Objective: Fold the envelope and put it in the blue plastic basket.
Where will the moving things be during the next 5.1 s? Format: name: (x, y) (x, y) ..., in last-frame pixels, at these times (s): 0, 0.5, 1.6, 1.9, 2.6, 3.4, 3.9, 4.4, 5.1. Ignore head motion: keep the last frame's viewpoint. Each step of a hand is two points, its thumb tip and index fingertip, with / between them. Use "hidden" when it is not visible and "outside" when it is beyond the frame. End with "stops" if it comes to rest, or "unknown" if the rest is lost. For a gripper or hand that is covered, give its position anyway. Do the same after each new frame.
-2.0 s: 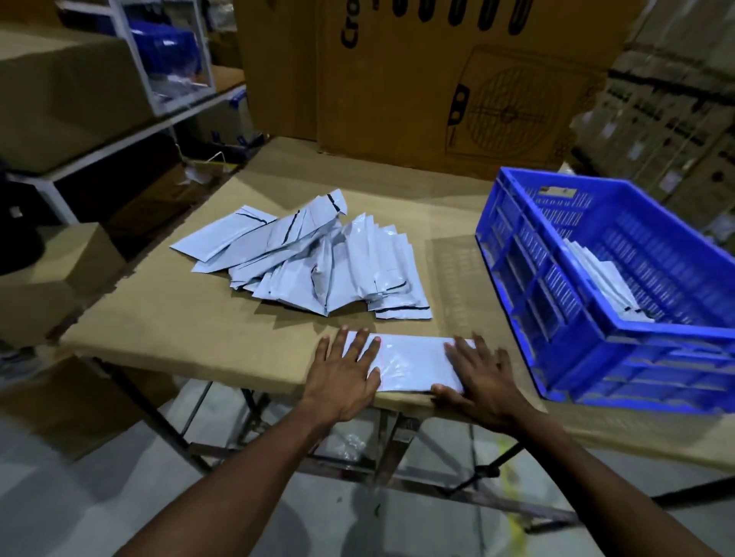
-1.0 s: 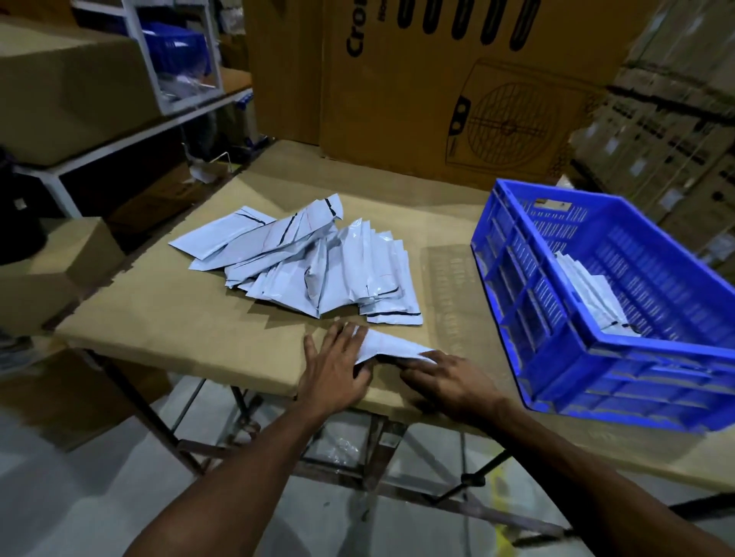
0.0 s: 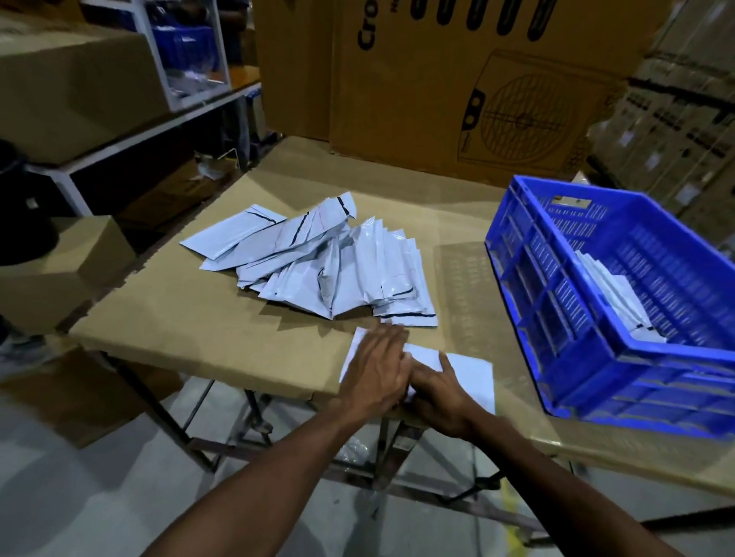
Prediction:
white plastic envelope: (423, 370) (423, 374) (416, 358) (420, 350) (651, 226) (601, 286) (586, 290) (589, 295) (573, 300)
left hand: (408, 355)/(404, 336) (417, 372)/(413, 341) (380, 366)/(398, 347) (389, 352)/(392, 327) (483, 369)/(469, 337) (486, 372)/(469, 354) stops
right hand: (416, 398)/(393, 377) (440, 385)/(444, 362) (429, 405)/(413, 402) (433, 390)/(442, 386) (674, 225)/(662, 215) (608, 296)/(584, 281) (596, 309)/(568, 289) (603, 279)/(588, 264) (591, 310)/(586, 289)

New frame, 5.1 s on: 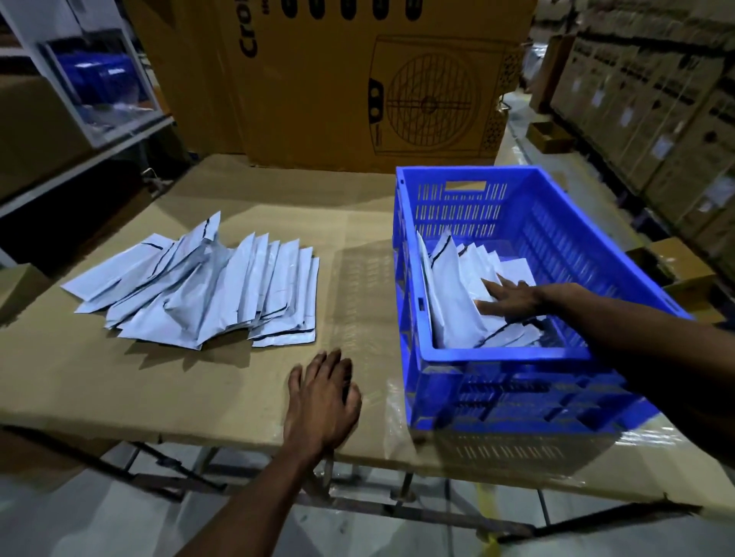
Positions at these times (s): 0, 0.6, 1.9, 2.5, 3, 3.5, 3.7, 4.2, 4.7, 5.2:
stack of folded white envelopes: (494, 294) (490, 299) (457, 294) (456, 293) (455, 296) (454, 295) (454, 294) (456, 295) (451, 289) (451, 289)
left hand: (352, 386)/(347, 365) (350, 388)/(347, 370) (350, 388)/(348, 368) (351, 386)/(349, 366) (351, 387)/(348, 366) (350, 386)/(348, 365) (351, 387)/(348, 365) (351, 387)/(349, 367) (346, 394)/(343, 374) (213, 388)/(211, 367)
right hand: (466, 306)/(479, 279) (467, 304)/(479, 280) (444, 297)/(454, 286) (435, 299)/(444, 261) (438, 295)/(438, 259) (427, 284)/(435, 249) (426, 285)/(435, 250) (423, 281)/(440, 251) (391, 237)/(397, 217) (234, 289)/(241, 270)

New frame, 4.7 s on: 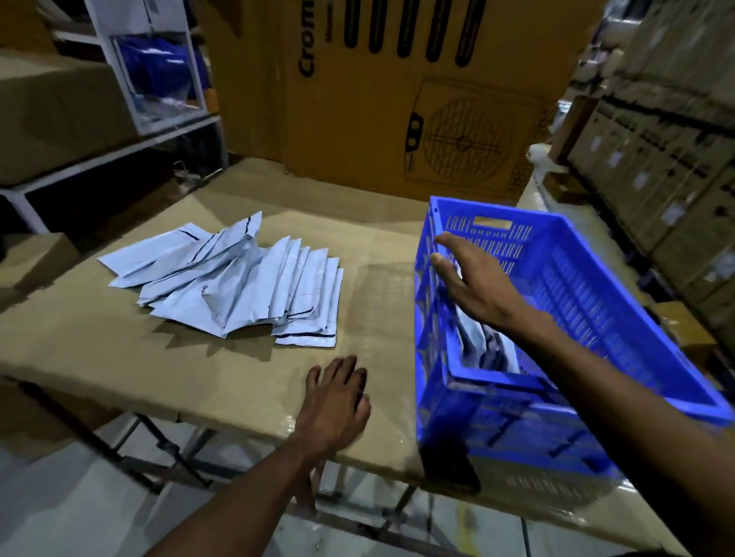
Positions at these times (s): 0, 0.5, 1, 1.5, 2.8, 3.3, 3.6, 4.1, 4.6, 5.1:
white plastic envelope: (273, 279) (273, 279) (268, 275) (265, 338) (277, 374) (276, 375) (280, 378) (267, 378) (277, 379) (273, 378)
left hand: (362, 401)/(359, 382) (237, 376)/(234, 357) (235, 371)/(220, 331) (221, 402)/(248, 346) (277, 384)/(283, 351) (274, 382)/(285, 354) (263, 384)/(277, 355) (229, 377)/(241, 345) (227, 379)/(240, 343) (246, 378)/(259, 350)
right hand: (434, 259)/(438, 242) (278, 284)/(284, 269) (276, 308)/(262, 304) (242, 379)/(237, 370) (281, 394)/(290, 368) (284, 391)/(305, 358) (284, 391)/(307, 358) (260, 378)/(283, 351) (308, 387)/(330, 365) (280, 390)/(297, 360)

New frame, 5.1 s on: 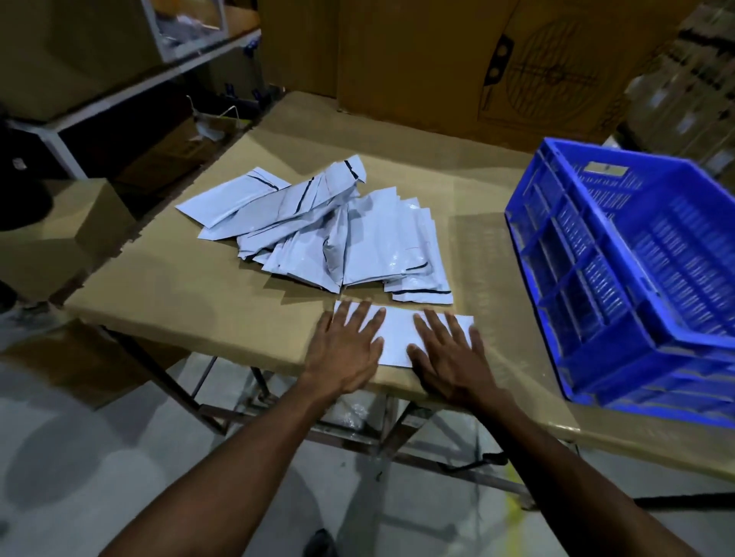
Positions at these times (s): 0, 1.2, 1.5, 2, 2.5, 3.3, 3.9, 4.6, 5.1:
white plastic envelope: (401, 336) (404, 333) (415, 333) (499, 283) (687, 221) (677, 284) (648, 283) hidden hidden
left hand: (380, 337)/(379, 307) (374, 357)/(376, 315) (361, 345)/(384, 319) (404, 335)/(389, 287) (490, 344)/(478, 308) (493, 345)/(479, 318) (492, 345)/(479, 322) (370, 335)/(360, 319) (374, 336)/(357, 310)
right hand: (413, 348)/(418, 317) (420, 353)/(417, 347) (415, 379)/(400, 371) (515, 298)/(488, 275) (712, 214)/(688, 180) (678, 276)/(648, 253) (656, 266)/(643, 239) (452, 245)/(443, 233) (414, 269)/(407, 268)

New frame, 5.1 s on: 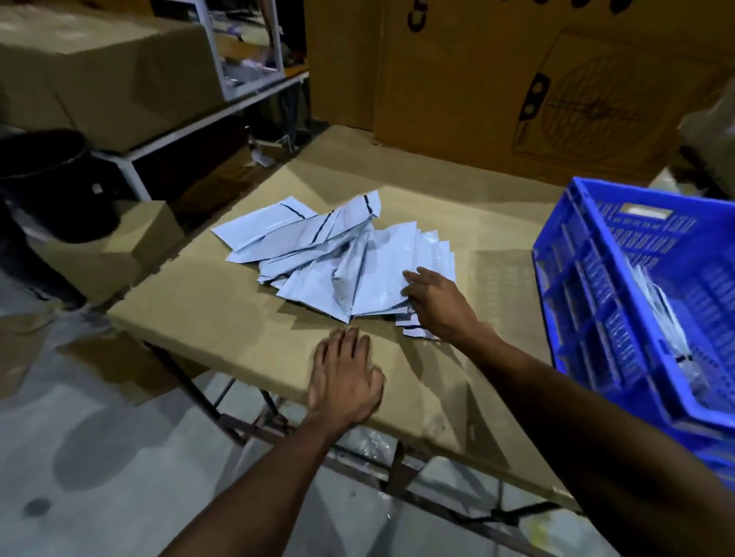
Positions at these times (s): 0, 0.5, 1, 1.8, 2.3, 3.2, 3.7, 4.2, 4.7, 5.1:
white plastic envelope: (396, 270) (414, 329) (424, 380) (421, 377) (424, 378) (411, 374) (427, 375) (416, 377) stops
left hand: (374, 368)/(362, 340) (370, 350)/(364, 322) (352, 396)/(384, 355) (415, 380)/(412, 354) (418, 379)/(416, 343) (375, 370)/(373, 332) (416, 374)/(417, 355) (388, 376)/(388, 340) stops
right hand: (422, 304)/(415, 302) (390, 386)/(394, 380) (450, 420)/(430, 367) (422, 385)/(424, 354) (434, 386)/(453, 353) (433, 388)/(448, 355) (445, 373)/(453, 356) (435, 386)/(453, 353) (429, 392)/(446, 353) (435, 405)/(434, 402)

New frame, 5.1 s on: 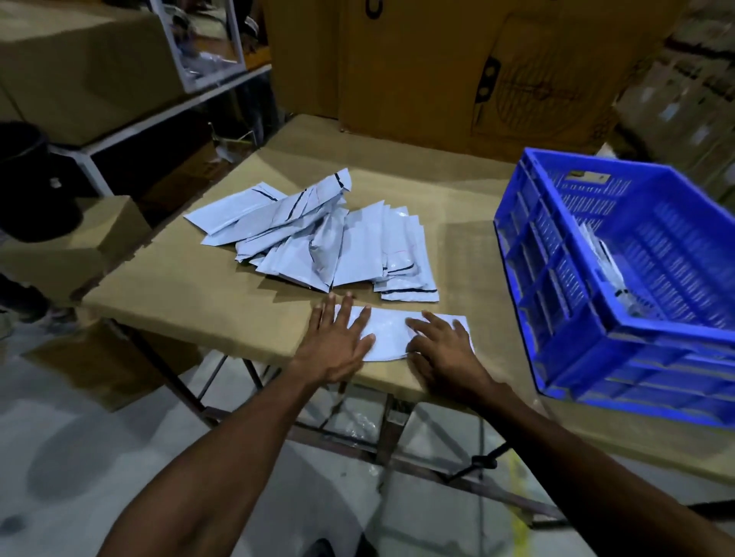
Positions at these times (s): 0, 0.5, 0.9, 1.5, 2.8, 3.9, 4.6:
white plastic envelope: (397, 334) (408, 325) (410, 295) (604, 224) (624, 285) stops
white plastic envelope: (397, 242) (397, 242) (397, 242) (397, 242) (397, 242) (398, 244) (418, 307)
left hand: (373, 334)/(367, 305) (365, 337)/(382, 309) (377, 328)/(357, 283) (477, 337)/(459, 301) (479, 342)/(466, 319) (384, 332)/(374, 311) (368, 356)/(383, 325)
right hand: (413, 357)/(412, 356) (411, 361)/(396, 357) (444, 332)/(431, 329) (624, 223)/(600, 208) (612, 229)/(603, 218) (430, 263)/(417, 263) (423, 349)/(398, 318)

